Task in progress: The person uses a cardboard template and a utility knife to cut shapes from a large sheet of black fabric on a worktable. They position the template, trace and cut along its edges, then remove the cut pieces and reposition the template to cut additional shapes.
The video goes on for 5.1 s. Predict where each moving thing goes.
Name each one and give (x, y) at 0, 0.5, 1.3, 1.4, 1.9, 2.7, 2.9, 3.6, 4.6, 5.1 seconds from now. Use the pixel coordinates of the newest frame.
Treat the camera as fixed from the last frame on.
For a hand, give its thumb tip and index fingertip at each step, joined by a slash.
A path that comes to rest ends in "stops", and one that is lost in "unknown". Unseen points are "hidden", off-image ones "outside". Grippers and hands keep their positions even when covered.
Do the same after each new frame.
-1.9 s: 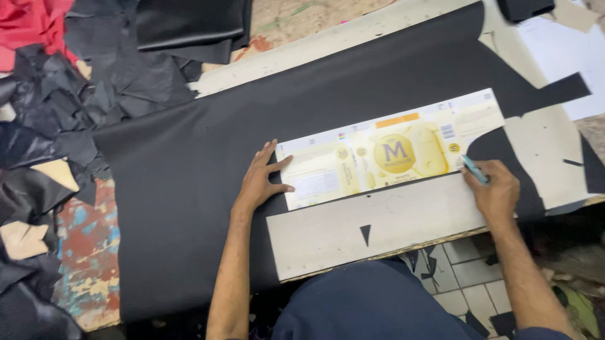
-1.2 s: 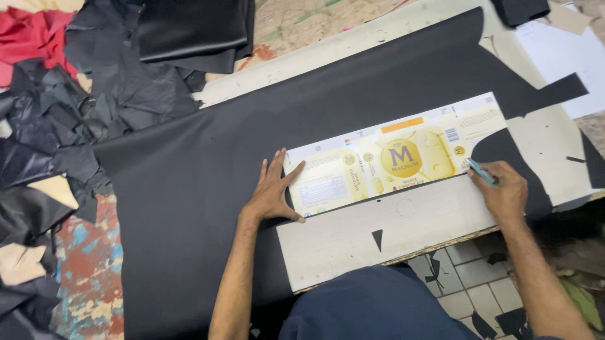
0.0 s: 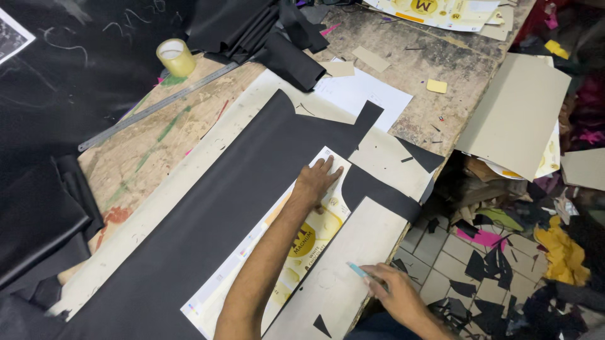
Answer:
teal utility knife: (363, 274) (358, 189) (352, 207) (352, 208) (372, 227) (377, 191) (373, 194) (393, 40) (352, 169) (375, 163)
curved black fabric scrap: (376, 193) (376, 193) (376, 193) (376, 193) (376, 193) (376, 193) (369, 191) (384, 27) (379, 36) (379, 36)
left hand: (319, 214)/(342, 168) (329, 210)/(350, 168) (336, 210)/(360, 168) (336, 210)/(359, 169) (330, 198)/(351, 166) (308, 194)/(333, 174) (308, 188)/(329, 173) (300, 193)/(326, 170) (319, 184)/(334, 166) (261, 253)/(250, 241)
right hand: (368, 276)/(361, 260) (353, 182)/(359, 171) (347, 205)/(353, 196) (347, 212)/(354, 200) (377, 234)/(370, 220) (377, 200)/(383, 190) (374, 202)/(380, 191) (386, 51)/(391, 43) (357, 175)/(347, 165) (379, 171)/(371, 159)

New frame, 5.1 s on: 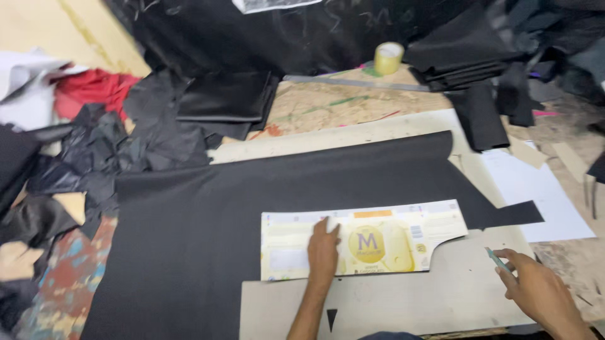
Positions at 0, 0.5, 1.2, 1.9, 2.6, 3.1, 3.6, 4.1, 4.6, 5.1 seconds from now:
cardboard template: (359, 243) (359, 243) (359, 243) (359, 243) (359, 243) (359, 243) (359, 243) (359, 243) (358, 243) (285, 153)
teal utility knife: (499, 262) (291, 213) (292, 211) (463, 205) (486, 200) (301, 280) (269, 229) (270, 326) (338, 297) (352, 297)
left hand: (336, 239)/(337, 224) (325, 253)/(286, 227) (333, 262)/(279, 228) (320, 262)/(270, 229) (327, 256)/(279, 226) (287, 211)/(285, 214) (312, 207)/(324, 206) (318, 217)/(337, 223) (297, 262)/(303, 206) (239, 192)/(229, 189)
right hand: (498, 271)/(498, 255) (286, 213)/(279, 209) (274, 219)/(267, 212) (436, 212)/(420, 202) (478, 203)/(457, 195) (306, 286)/(308, 269) (276, 230)/(281, 224) (277, 333)/(280, 316) (355, 297)/(353, 281) (412, 261)/(429, 254)

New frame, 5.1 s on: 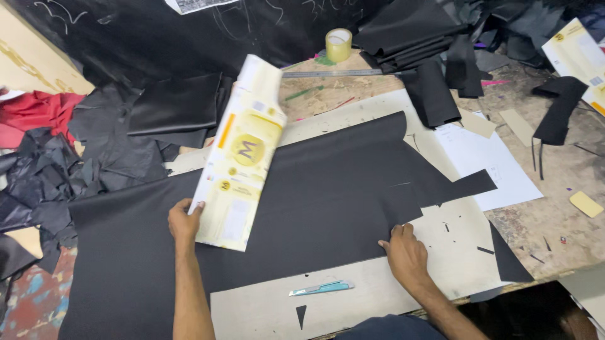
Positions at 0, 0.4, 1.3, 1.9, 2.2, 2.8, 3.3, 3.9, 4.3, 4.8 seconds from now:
cardboard template: (241, 156) (218, 157) (216, 158) (214, 158) (216, 159) (217, 156) (326, 177) (325, 176) (326, 175) (330, 174)
black fabric panel: (317, 231) (315, 240) (434, 210) (394, 224) (380, 178) (400, 31) stops
left hand: (204, 200)/(195, 199) (203, 202)/(191, 203) (202, 205)/(192, 205) (202, 208)/(190, 208) (204, 209)/(191, 209) (195, 207)/(189, 206) (260, 207)/(271, 196) (248, 220)/(242, 209) (248, 221)/(245, 212) (263, 213)/(252, 213)
right hand: (382, 244)/(397, 234) (381, 239)/(385, 241) (504, 197)/(503, 178) (421, 214)/(432, 201) (412, 144)/(409, 130) (427, 63)/(437, 35) (435, 161)/(426, 154) (415, 180)/(415, 170) stops

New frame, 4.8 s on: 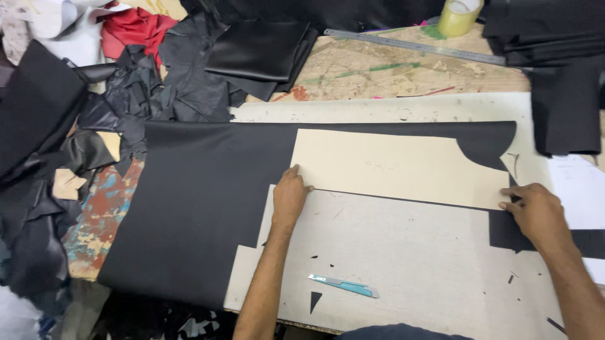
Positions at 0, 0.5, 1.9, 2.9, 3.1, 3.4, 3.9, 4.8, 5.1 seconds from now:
left hand: (311, 185)/(300, 182) (362, 179)/(337, 141) (360, 178)/(338, 140) (382, 183)/(369, 175) (367, 186)/(349, 178) (327, 176)/(293, 159) (330, 180)/(319, 168) (321, 176)/(310, 158) (323, 177)/(309, 156)
right hand: (502, 205)/(506, 193) (501, 204)/(505, 192) (498, 203)/(509, 188) (497, 186)/(518, 174) (492, 195)/(508, 183) (486, 201)/(505, 186) (492, 205)/(500, 191) (492, 209)/(505, 193) (493, 210)/(505, 194)

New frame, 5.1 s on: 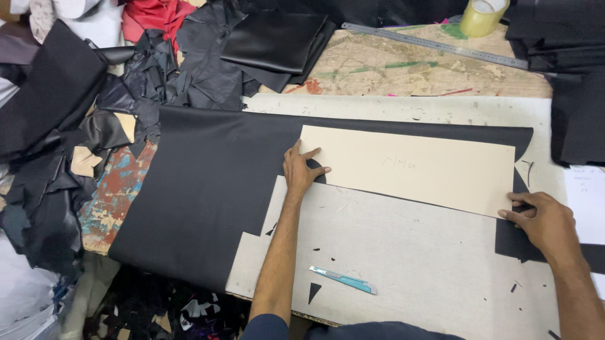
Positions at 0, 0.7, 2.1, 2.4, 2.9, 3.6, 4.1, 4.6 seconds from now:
teal utility knife: (345, 280) (345, 280) (408, 289) (424, 301) (521, 164) (510, 208) (547, 245) (565, 228)
angular black fabric offcut: hidden hidden (554, 243) (554, 243) (554, 243) (554, 243) (550, 241) (535, 236)
left hand: (331, 173)/(319, 151) (332, 157)/(330, 141) (458, 209)/(492, 171) (458, 211)/(492, 169) (453, 183)/(494, 162) (461, 181)/(499, 163) (454, 179)/(498, 163) (448, 187)/(489, 162)
right hand: (502, 218)/(516, 203) (506, 210)/(486, 165) (415, 309)/(413, 290) (432, 308)/(433, 301) (520, 166)/(529, 150) (512, 214)/(517, 199) (531, 240)/(514, 224) (541, 231)/(519, 218)

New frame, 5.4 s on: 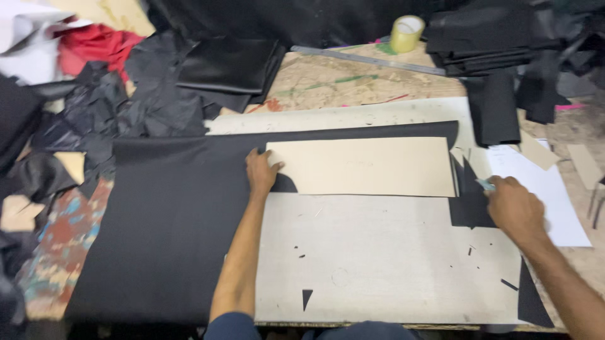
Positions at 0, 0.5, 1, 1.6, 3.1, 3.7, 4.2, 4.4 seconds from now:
teal utility knife: (486, 186) (441, 195) (446, 193) (447, 188) (294, 172) (319, 192) (345, 162) (299, 147)
left hand: (285, 162)/(273, 147) (296, 178)/(281, 159) (297, 177)/(297, 154) (288, 173)/(301, 145) (316, 159)/(308, 158) (309, 157)/(326, 156) (303, 164)/(315, 148) (307, 174)/(304, 152)
right hand: (487, 195)/(484, 183) (426, 203)/(442, 181) (437, 200)/(444, 183) (437, 198)/(446, 180) (292, 177)/(289, 173) (321, 196)/(319, 188) (343, 169)/(342, 162) (303, 148)/(299, 144)

